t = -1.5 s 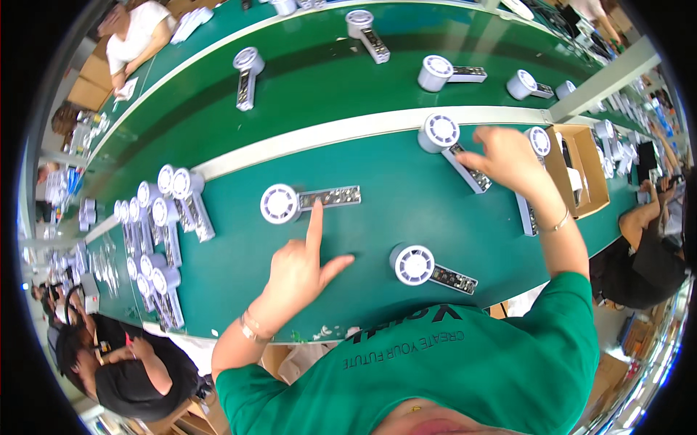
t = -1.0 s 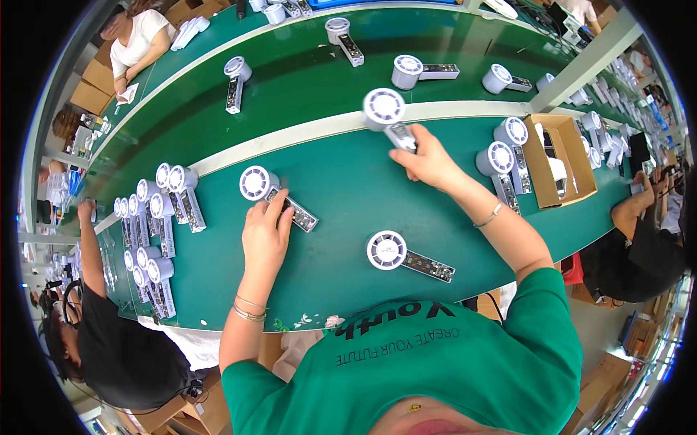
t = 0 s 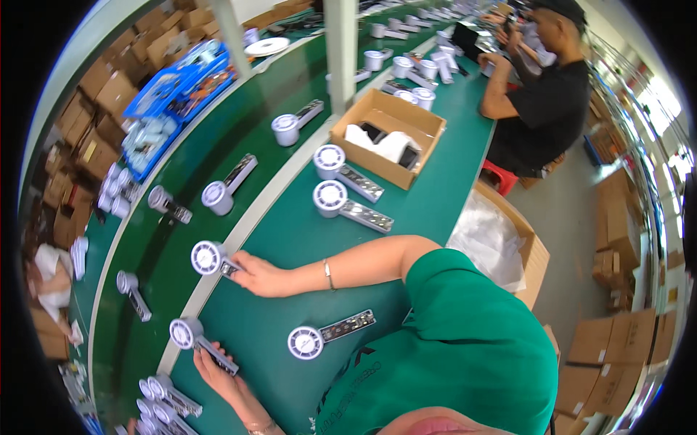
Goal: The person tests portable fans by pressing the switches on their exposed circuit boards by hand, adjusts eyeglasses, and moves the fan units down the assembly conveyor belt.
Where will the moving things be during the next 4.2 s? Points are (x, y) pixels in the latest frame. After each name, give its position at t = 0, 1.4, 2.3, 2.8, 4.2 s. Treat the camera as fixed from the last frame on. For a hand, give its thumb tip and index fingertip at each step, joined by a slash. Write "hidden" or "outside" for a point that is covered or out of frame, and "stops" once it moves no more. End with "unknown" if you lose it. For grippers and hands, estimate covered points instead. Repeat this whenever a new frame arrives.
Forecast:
white handheld fan with exposed circuit board: (221, 264) (218, 286) stops
right hand: (233, 276)/(232, 266) (228, 294)/(222, 283) stops

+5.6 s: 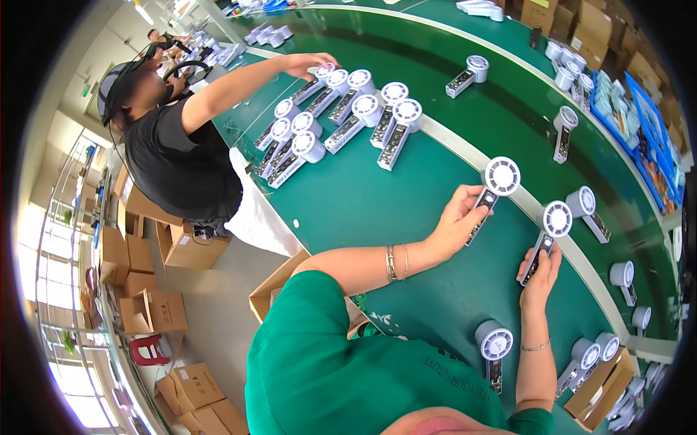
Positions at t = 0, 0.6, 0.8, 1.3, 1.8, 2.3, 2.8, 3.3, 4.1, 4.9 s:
white handheld fan with exposed circuit board: (491, 192) (493, 186) (486, 184) (473, 168) (475, 172) (457, 154) (446, 158) stops
white handheld fan with exposed circuit board: (548, 237) (548, 235) (544, 233) (520, 194) (516, 188) (490, 186) (474, 187) stops
white handheld fan with exposed circuit board: (494, 352) (494, 352) (494, 352) (494, 352) (494, 352) (494, 352) (494, 352) (506, 339) (522, 273) (521, 232)
white handheld fan with exposed circuit board: (587, 211) (587, 211) (587, 211) (587, 211) (587, 211) (587, 211) (571, 190) (574, 196) (564, 266) (553, 267)
left hand: (486, 208)/(487, 192) (489, 208)/(485, 189) (486, 207)/(481, 187) (474, 191)/(465, 173) (478, 194)/(468, 174) (456, 174)/(448, 166) (484, 348)/(515, 320) (499, 327)/(526, 331) (523, 293)/(505, 274) (513, 242)/(519, 231)
right hand: (545, 251)/(546, 238) (546, 247)/(546, 235) (541, 245)/(541, 235) (503, 212)/(514, 201) (496, 205)/(509, 197) (487, 196)/(495, 196) (574, 193)/(580, 170) (576, 209)/(582, 202) (554, 271)/(556, 267) (546, 282)/(545, 267)

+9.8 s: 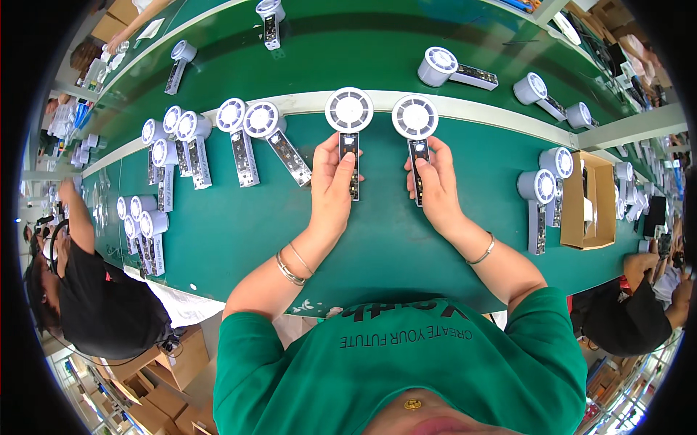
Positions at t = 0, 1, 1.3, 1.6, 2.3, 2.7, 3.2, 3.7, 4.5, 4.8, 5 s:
white handheld fan with exposed circuit board: hidden (353, 132) (351, 131) (352, 129) (317, 147) stops
white handheld fan with exposed circuit board: (417, 140) (420, 139) (419, 137) (413, 132) (358, 148) (354, 151) stops
white handheld fan with exposed circuit board: (452, 70) (452, 70) (452, 70) (452, 70) (435, 67) (427, 101) (454, 142) (440, 135) (444, 151) (438, 150) (448, 157)
white handheld fan with exposed circuit board: (537, 94) (537, 94) (537, 94) (537, 94) (537, 94) (537, 94) (529, 93) (517, 167) (524, 175) (515, 174) (528, 186)
right hand: (419, 161)/(420, 142) (422, 160)/(423, 139) (421, 157)/(422, 138) (409, 150)/(411, 141) (452, 76)/(451, 61) (417, 140)/(429, 126) (513, 101)/(513, 95) (466, 161)/(456, 154) (464, 163)/(468, 147) (462, 161)/(476, 145) (467, 169)/(478, 152)

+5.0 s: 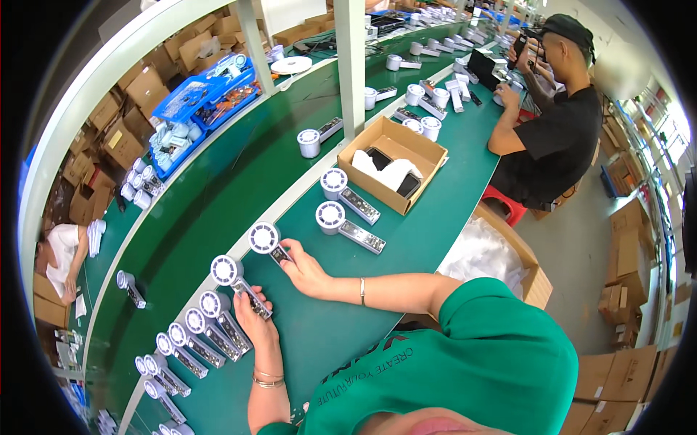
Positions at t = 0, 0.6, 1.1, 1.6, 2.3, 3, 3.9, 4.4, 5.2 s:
white handheld fan with exposed circuit board: (277, 252) (270, 249) (285, 236) (280, 240) (288, 235) (276, 248) stops
left hand: (242, 293)/(248, 288) (239, 291)/(246, 287) (250, 281)/(253, 275) (254, 280)/(248, 272) (256, 278)/(248, 270) (249, 287)/(248, 278) stops
right hand: (285, 262)/(284, 243) (278, 258)/(277, 242) (291, 246)/(292, 231) (283, 251)/(284, 238) (290, 246)/(290, 233) (283, 259)/(280, 247) stops

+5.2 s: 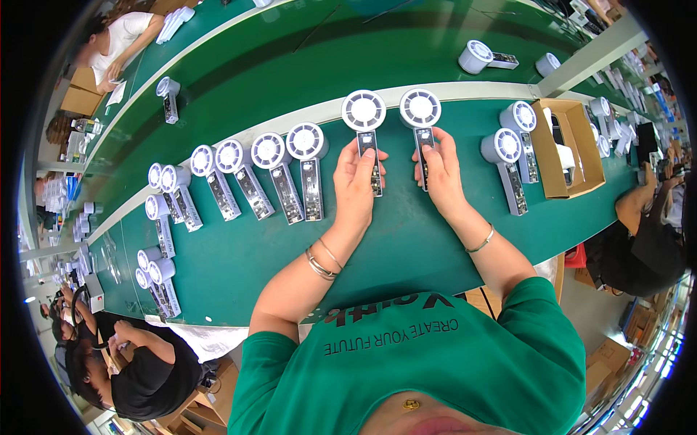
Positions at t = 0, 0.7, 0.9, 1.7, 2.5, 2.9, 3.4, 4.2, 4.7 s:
white handheld fan with exposed circuit board: (211, 177) (211, 177) (211, 177) (211, 177) (211, 177) (211, 177) (211, 177) (207, 170) (203, 192)
white handheld fan with exposed circuit board: (241, 174) (241, 174) (241, 174) (241, 174) (241, 174) (241, 174) (241, 174) (235, 166) (230, 163)
white handheld fan with exposed circuit board: (366, 133) (374, 132) (375, 128) (375, 126) (369, 138) (370, 131) (380, 128) stops
left hand: (370, 151)/(370, 140) (381, 146)/(375, 130) (383, 143)/(378, 127) (380, 143)/(377, 129) (372, 153)/(371, 143) (375, 145)/(369, 139) (383, 141)/(378, 142) (222, 180)/(221, 176) (200, 197)/(208, 194)
right hand: (427, 147)/(425, 131) (437, 139)/(434, 125) (438, 135)/(436, 122) (435, 136)/(430, 123) (418, 147)/(422, 133) (420, 141)/(424, 131) (430, 137)/(434, 130) (225, 196)/(229, 189) (243, 182)/(242, 162)

